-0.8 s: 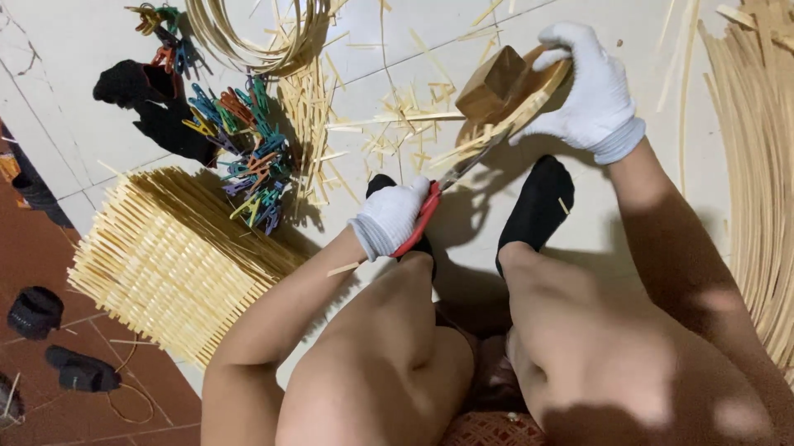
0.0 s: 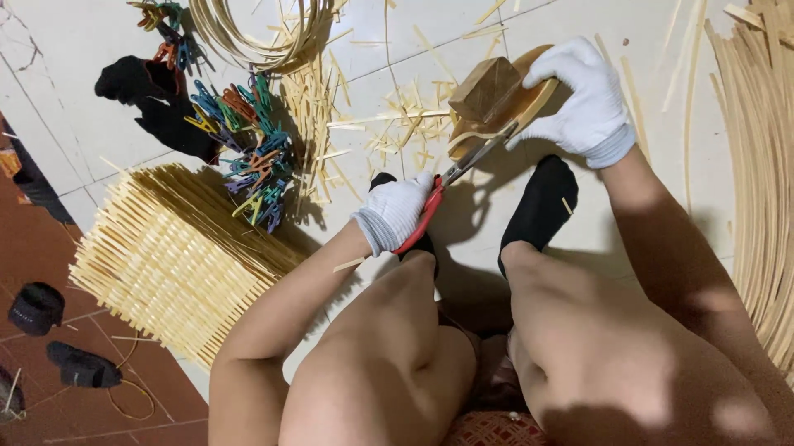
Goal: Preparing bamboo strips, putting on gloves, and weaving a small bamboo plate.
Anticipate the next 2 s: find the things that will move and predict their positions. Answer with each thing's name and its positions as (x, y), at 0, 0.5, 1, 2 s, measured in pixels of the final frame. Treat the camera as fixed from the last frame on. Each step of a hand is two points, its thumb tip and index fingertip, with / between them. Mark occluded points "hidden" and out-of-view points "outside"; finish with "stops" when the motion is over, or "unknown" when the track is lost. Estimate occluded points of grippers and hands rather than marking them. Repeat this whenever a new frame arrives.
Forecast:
red-handled scissors: (447, 180) (452, 164) (393, 162) (340, 116)
round wooden mold with block handle and woven bamboo: (502, 102) (506, 98) (523, 96) (478, 131)
left hand: (425, 201)/(419, 189) (430, 187)/(422, 170) (388, 181)/(374, 174) (436, 102)/(442, 100)
right hand: (510, 140)/(532, 86) (506, 131)/(537, 68) (540, 98)/(562, 46) (531, 119)/(515, 96)

